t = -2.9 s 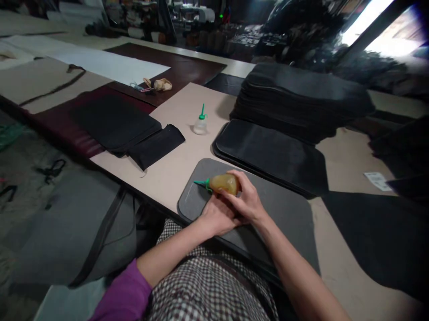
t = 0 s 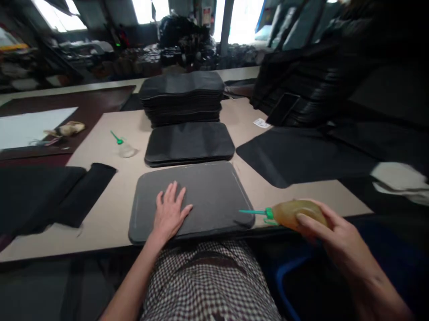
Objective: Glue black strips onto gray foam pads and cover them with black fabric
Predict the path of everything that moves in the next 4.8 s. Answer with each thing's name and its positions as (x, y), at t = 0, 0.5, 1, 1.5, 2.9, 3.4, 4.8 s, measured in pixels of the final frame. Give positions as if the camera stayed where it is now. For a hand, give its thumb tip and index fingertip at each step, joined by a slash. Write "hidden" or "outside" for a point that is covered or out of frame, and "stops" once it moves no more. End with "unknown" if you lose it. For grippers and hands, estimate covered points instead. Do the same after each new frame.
amber glue bottle with green nozzle: (295, 215) (177, 167) (181, 164) (176, 169) (170, 208) (158, 221) (295, 213)
left hand: (188, 206)/(183, 190) (188, 204)/(183, 189) (188, 204)/(182, 189) (188, 205)/(182, 189) (142, 208)/(146, 202) (147, 212)/(149, 205) (145, 212)/(146, 202)
right hand: (293, 212)/(293, 203) (171, 170)/(179, 159) (173, 168)/(179, 156) (169, 171)/(177, 162) (164, 213)/(170, 197) (152, 229)/(155, 212) (298, 211)/(295, 203)

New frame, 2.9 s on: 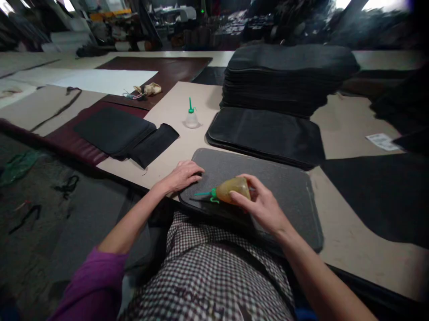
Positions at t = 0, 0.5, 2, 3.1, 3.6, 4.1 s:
amber glue bottle with green nozzle: (231, 190) (215, 195) (422, 288) hidden outside outside
left hand: (200, 177)/(204, 173) (201, 183)/(203, 177) (198, 182)/(201, 173) (162, 146)/(170, 144) unknown
right hand: (232, 192)/(237, 180) (213, 199)/(218, 187) outside unknown

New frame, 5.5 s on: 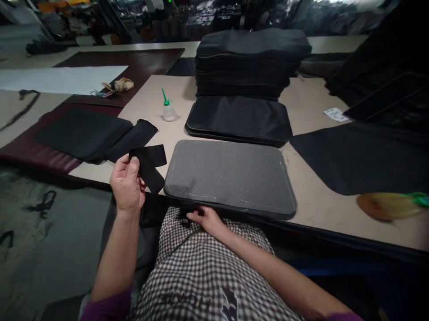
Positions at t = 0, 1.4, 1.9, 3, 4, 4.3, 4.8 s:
black fabric strip: (147, 163) (109, 165) (218, 214) (261, 201) (257, 181) stops
black fabric strip: (189, 210) (147, 151) stops
left hand: (137, 158)/(135, 156) (99, 160)/(93, 157) (211, 206)/(214, 201) (256, 170)/(253, 173) (254, 147)/(248, 149) (255, 148)/(254, 149) (257, 159)/(255, 151)
right hand: (189, 214)/(190, 214) (152, 146)/(149, 129) (226, 222)/(215, 217) (268, 229)/(262, 228) (271, 198)/(268, 192) (272, 201)/(272, 190) (269, 202)/(270, 193)

